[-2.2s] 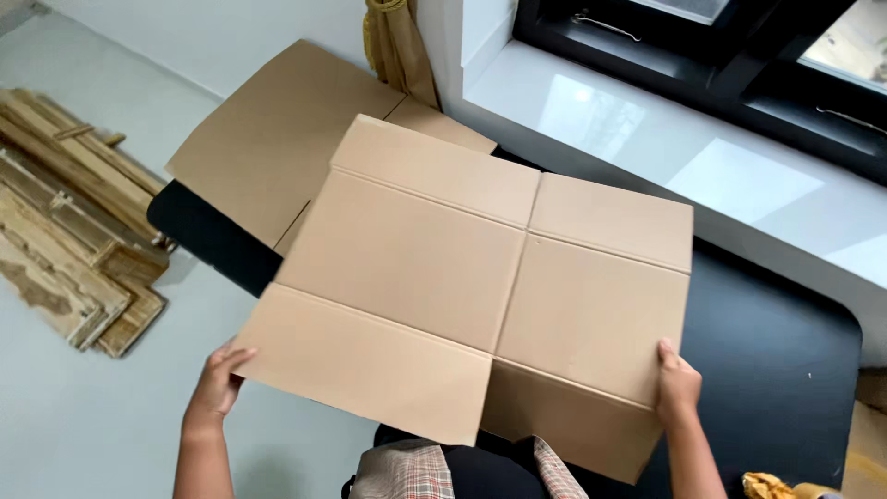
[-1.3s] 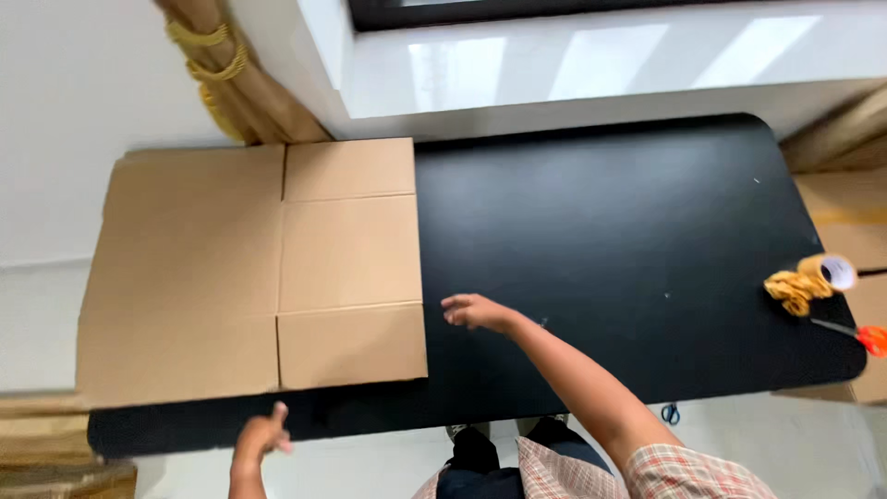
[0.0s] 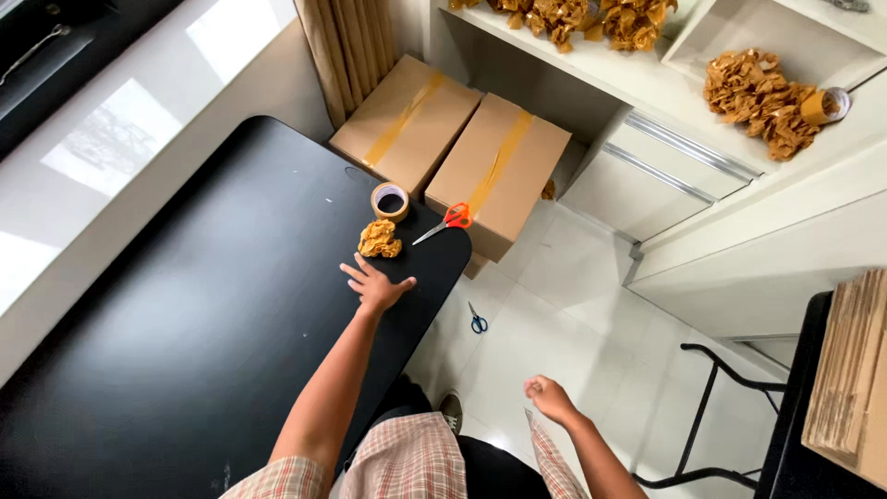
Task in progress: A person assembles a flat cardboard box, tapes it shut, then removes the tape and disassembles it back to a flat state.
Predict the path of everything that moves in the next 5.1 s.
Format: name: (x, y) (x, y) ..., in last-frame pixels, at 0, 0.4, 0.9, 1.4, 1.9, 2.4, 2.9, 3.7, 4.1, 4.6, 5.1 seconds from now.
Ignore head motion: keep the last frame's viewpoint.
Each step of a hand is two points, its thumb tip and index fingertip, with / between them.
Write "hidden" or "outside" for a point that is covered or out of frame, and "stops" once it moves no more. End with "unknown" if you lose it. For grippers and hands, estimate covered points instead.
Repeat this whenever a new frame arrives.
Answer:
crumpled ball of brown tape: (380, 240) (380, 261) (567, 135) hidden hidden hidden hidden hidden hidden hidden hidden
assembled cardboard box: (499, 173) (499, 173) (499, 173) (499, 173) (501, 176) (533, 137) (554, 61) (417, 396) (324, 402) (215, 438) (176, 425)
strip of brown packing tape: (499, 164) (499, 164) (499, 164) (499, 164) (504, 166) (534, 129) (553, 53) (406, 402) (309, 408) (211, 417) (179, 402)
left hand: (414, 279)/(353, 257) (393, 280)/(366, 261) (538, 211)/(508, 172) (544, 236)/(540, 239) (497, 216)/(469, 242) (519, 177)/(486, 203) (558, 154)/(498, 178) outside outside (219, 428)/(185, 420) (172, 403)/(164, 403)
right hand: (528, 388)/(523, 389) (518, 313)/(513, 309) (574, 151)/(570, 162) outside (539, 135)/(548, 129) (566, 95)/(579, 94) (593, 4)/outside (443, 297)/(425, 255) (371, 323)/(361, 271) (288, 314)/(287, 276) (218, 391)/(186, 377)

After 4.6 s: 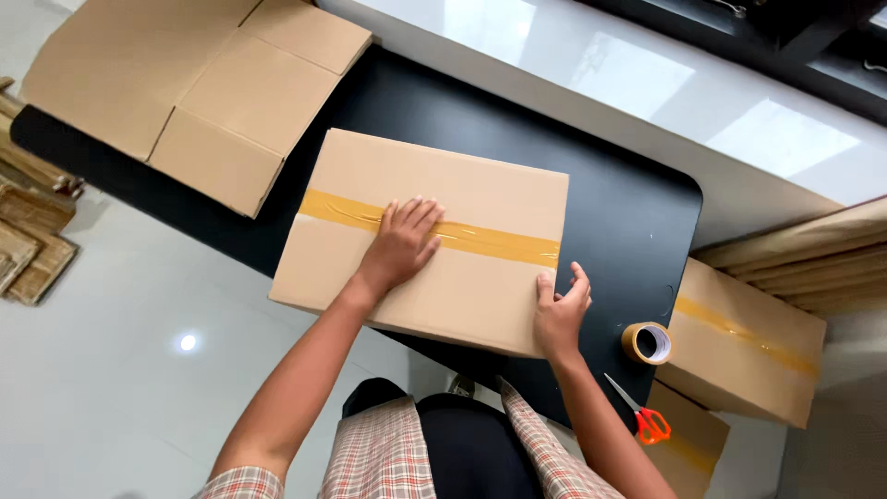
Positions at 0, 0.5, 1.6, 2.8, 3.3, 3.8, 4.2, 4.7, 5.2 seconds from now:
assembled cardboard box: (427, 238) (434, 207) (429, 209) (406, 192) stops
strip of brown packing tape: (443, 233) (453, 205) (447, 208) (410, 183) stops
left hand: (436, 241)/(441, 215) (452, 201)/(451, 195) (458, 207)/(451, 208) (507, 222)/(505, 219) (509, 226)/(507, 219) (506, 257)/(519, 216) (482, 205)/(488, 195) (465, 198)/(456, 202) (481, 223)/(480, 190)
right hand: (542, 279)/(573, 268) (469, 237)/(477, 210) (522, 232)/(530, 227) (525, 258)/(531, 246) (528, 244)/(520, 245) (524, 243)/(522, 241) (516, 244)/(525, 237) (503, 249)/(538, 232) (502, 247)/(525, 220)

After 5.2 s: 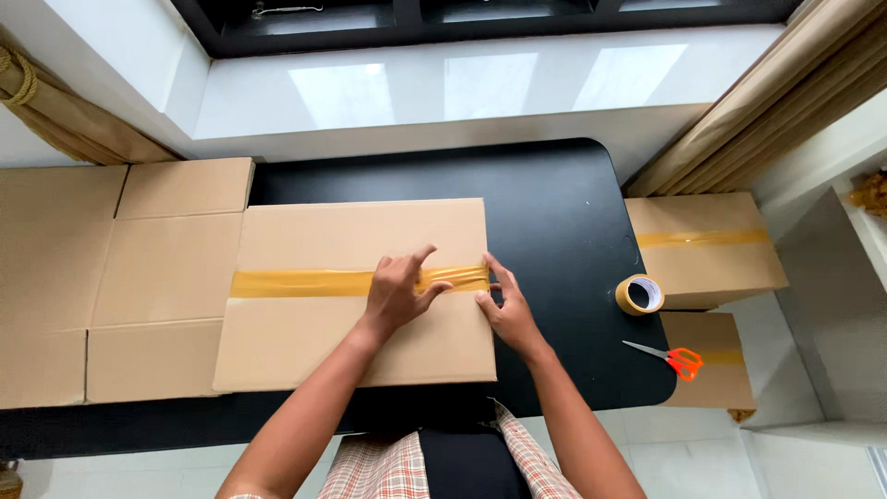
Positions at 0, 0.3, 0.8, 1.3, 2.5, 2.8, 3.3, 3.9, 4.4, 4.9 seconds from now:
assembled cardboard box: (360, 291) (360, 291) (360, 291) (360, 291) (356, 292) (386, 294) (441, 280) (431, 279) (410, 285) (401, 288)
strip of brown packing tape: (360, 283) (359, 283) (357, 281) (358, 282) (336, 283) (373, 282) (380, 265) (347, 331) (299, 339) (269, 342)
left hand: (450, 283)/(433, 254) (463, 266)/(431, 269) (471, 284)/(465, 278) (467, 276)/(463, 275) (425, 287)/(419, 249) (304, 321)/(268, 274) (360, 316)/(338, 288) (308, 325)/(302, 302) (317, 344)/(310, 340) (278, 349)/(271, 355)
right hand: (478, 291)/(483, 256) (475, 297)/(480, 268) (477, 299)/(485, 283) (497, 273)/(492, 277) (452, 282)/(447, 267) (478, 266)/(468, 262) (433, 263)/(395, 261) (381, 306)/(371, 292) (334, 316)/(323, 301) (371, 294)/(373, 290)

